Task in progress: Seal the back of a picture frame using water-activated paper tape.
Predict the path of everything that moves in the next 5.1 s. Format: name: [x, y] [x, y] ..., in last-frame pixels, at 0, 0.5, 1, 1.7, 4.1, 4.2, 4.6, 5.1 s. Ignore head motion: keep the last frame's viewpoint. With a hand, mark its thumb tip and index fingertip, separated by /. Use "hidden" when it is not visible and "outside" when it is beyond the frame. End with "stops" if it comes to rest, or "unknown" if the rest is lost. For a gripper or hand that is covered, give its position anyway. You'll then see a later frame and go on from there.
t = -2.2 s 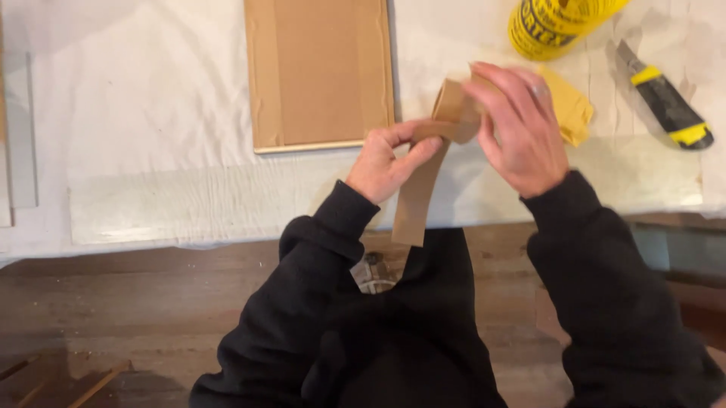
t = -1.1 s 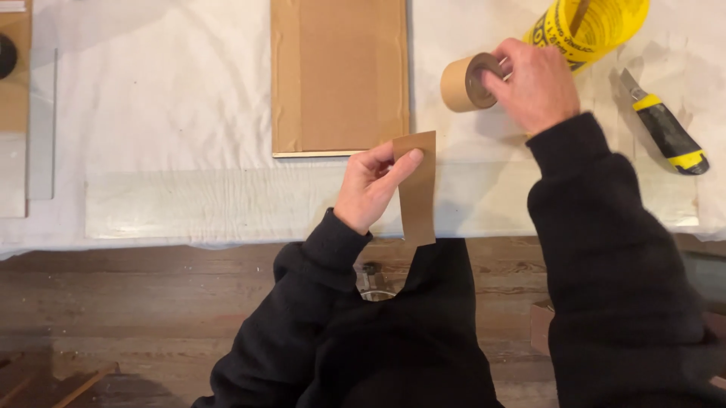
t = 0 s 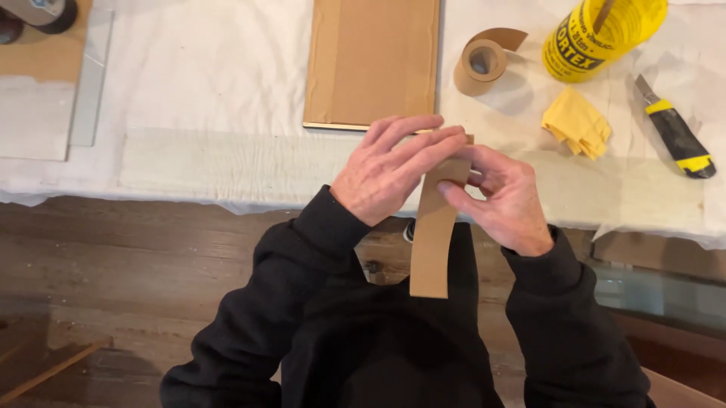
strip of brown paper tape: [434, 218] [465, 211] [416, 171] [385, 173] [385, 173] [385, 173] [388, 173] [391, 177]
foam brush with wooden handle: [604, 16] hidden hidden hidden hidden [580, 102] [355, 156] [359, 164]
left hand: [421, 161]/[455, 129] [423, 170]/[437, 150] [339, 158]/[342, 151] [407, 143]/[404, 94] [561, 135]/[548, 79] [466, 193]/[454, 169] [323, 198]/[317, 174] [321, 200]/[317, 175]
right hand: [444, 188]/[441, 151] [456, 191]/[460, 173] [476, 189]/[478, 173] [613, 85]/[617, 79] unknown

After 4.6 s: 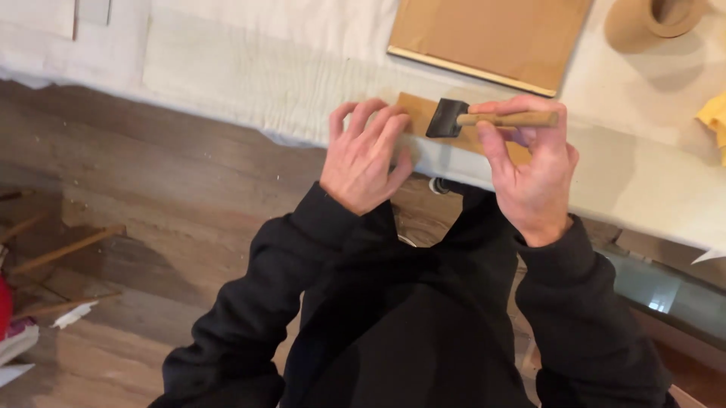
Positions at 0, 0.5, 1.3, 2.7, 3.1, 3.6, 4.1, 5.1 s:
foam brush with wooden handle: [488, 119] [487, 131] [604, 156] [456, 125] [390, 110] [424, 109] [621, 10] outside
left hand: [401, 153]/[404, 122] [392, 152]/[399, 121] [395, 145]/[407, 113] [520, 210]/[501, 161] [520, 206]/[498, 170] [506, 205]/[491, 149] [493, 200]/[490, 146] [502, 157]/[540, 115]
right hand: [482, 125]/[508, 113] [479, 134]/[502, 122] [589, 152]/[618, 140] [453, 135]/[461, 111] [384, 124]/[392, 101] [416, 116]/[424, 93] [571, 78]/[587, 50] [629, 180]/[672, 121]

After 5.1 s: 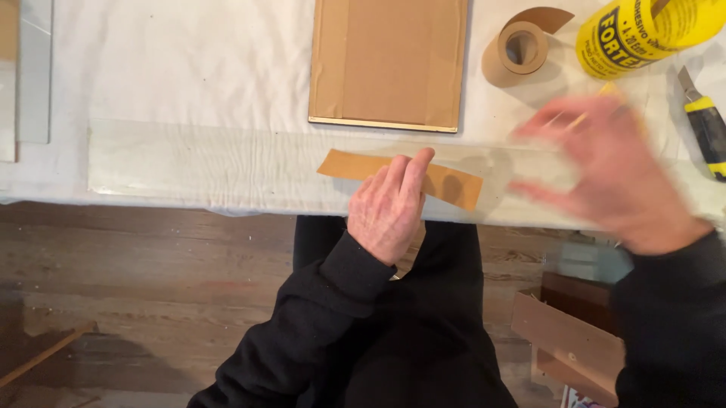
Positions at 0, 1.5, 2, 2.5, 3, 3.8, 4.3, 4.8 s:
strip of brown paper tape: [399, 173] [401, 119] [394, 122] [390, 124] [390, 123] [387, 123] [381, 122] [400, 121]
left hand: [414, 185]/[428, 146] [328, 110]/[333, 73] [323, 113]/[325, 77] [320, 113]/[323, 79] [319, 114]/[324, 80] [319, 114]/[322, 81] [314, 113]/[316, 78] [320, 112]/[313, 99]
right hand: [525, 180]/[534, 129] [469, 130]/[471, 127] [463, 132]/[466, 129] [460, 135]/[465, 129] [460, 140]/[469, 126] [458, 140]/[468, 124] [474, 132]/[485, 126] [463, 131]/[475, 122]

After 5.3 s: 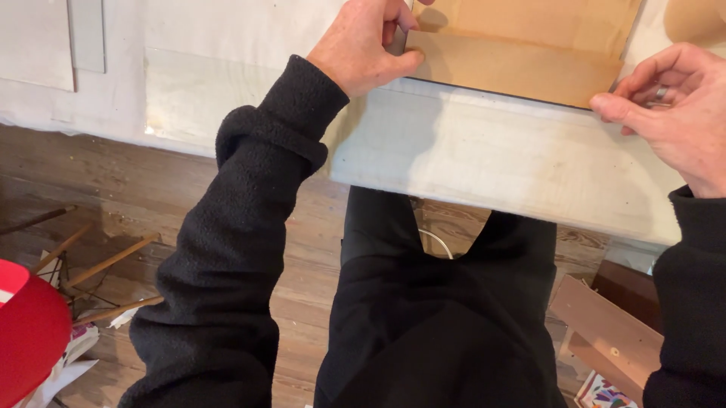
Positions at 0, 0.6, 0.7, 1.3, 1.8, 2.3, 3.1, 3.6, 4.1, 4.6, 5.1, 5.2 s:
strip of brown paper tape: [510, 70] [511, 68] [511, 70] [515, 72] [510, 64] [505, 66] [502, 55] stops
left hand: [413, 55]/[403, 36] [413, 61]/[400, 33] [414, 64]/[400, 34] [408, 75]/[403, 21] [412, 117]/[412, 65] [402, 115]/[407, 66] [364, 149]/[385, 127] [419, 174]/[437, 159] [541, 308]/[568, 273] [609, 274]/[640, 234] [526, 237]/[542, 227] [513, 228]/[529, 215]
right hand: [603, 95]/[632, 83] [604, 96]/[631, 85] [605, 96]/[631, 85] [601, 98]/[627, 94] [435, 139]/[436, 104] [518, 149]/[544, 101] [575, 192]/[578, 175] [529, 202]/[537, 177] [599, 239]/[565, 188] [581, 331]/[697, 265] outside outside

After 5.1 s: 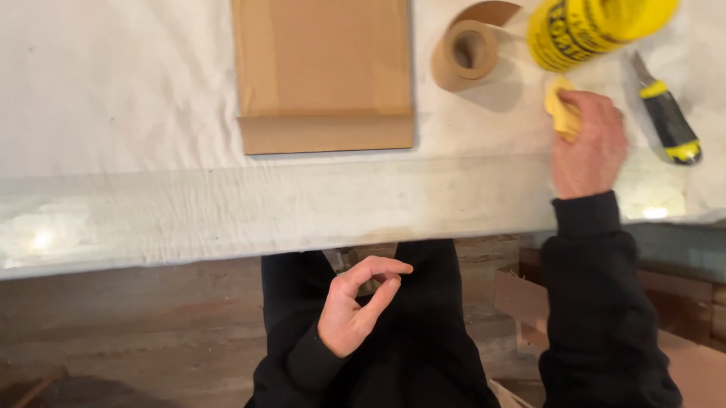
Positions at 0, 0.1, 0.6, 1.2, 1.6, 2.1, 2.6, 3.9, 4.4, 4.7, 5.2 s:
yellow cloth: [564, 110] [572, 107] [385, 152] [369, 155] [345, 159] [289, 153] [279, 163] [388, 152] [263, 153] [392, 141] [255, 148]
left hand: [394, 276]/[404, 262] [376, 273]/[386, 257] [248, 170]/[220, 139] [257, 176]/[231, 144] [262, 186]/[240, 149] [240, 194]/[217, 161] [234, 201]/[210, 167] [256, 191]/[232, 148] [263, 199]/[228, 152] [257, 195]/[231, 150] [268, 199]/[236, 160]
right hand: [562, 123]/[571, 101] [571, 129]/[567, 107] [389, 162]/[370, 136] [371, 169]/[349, 140] [348, 175]/[320, 143] [299, 167]/[272, 139] [283, 169]/[250, 144] [388, 159]/[373, 137] [278, 165]/[248, 136] [399, 150]/[377, 124] [267, 160]/[241, 128]

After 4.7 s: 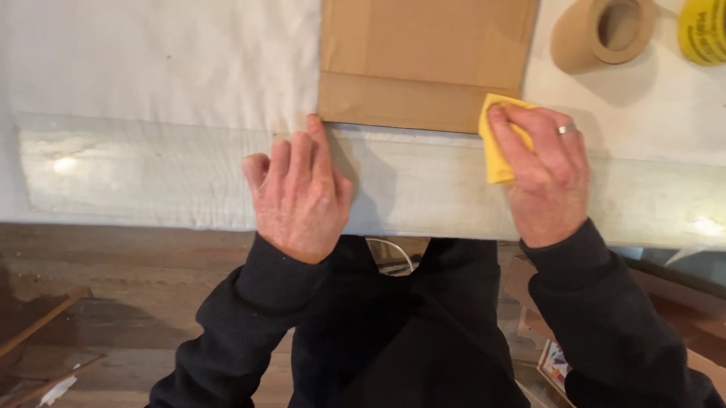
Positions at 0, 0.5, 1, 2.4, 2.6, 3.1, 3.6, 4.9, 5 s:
yellow cloth: [504, 136] [344, 119] [331, 118] [347, 104] [397, 113] [514, 141] [514, 148] [546, 139] [509, 153]
left hand: [331, 172]/[313, 116] [342, 179]/[315, 129] [340, 180]/[320, 146] [346, 176]/[329, 152] [345, 179]/[322, 127] [345, 177]/[324, 123] [348, 177]/[327, 124] [350, 177]/[329, 132] [350, 178]/[329, 130]
right hand: [508, 147]/[492, 113] [352, 135]/[331, 92] [343, 132]/[322, 91] [348, 126]/[343, 79] [385, 139]/[375, 98] [519, 164]/[502, 119] [532, 161]/[516, 119] [550, 159]/[537, 121] [538, 161]/[521, 120]

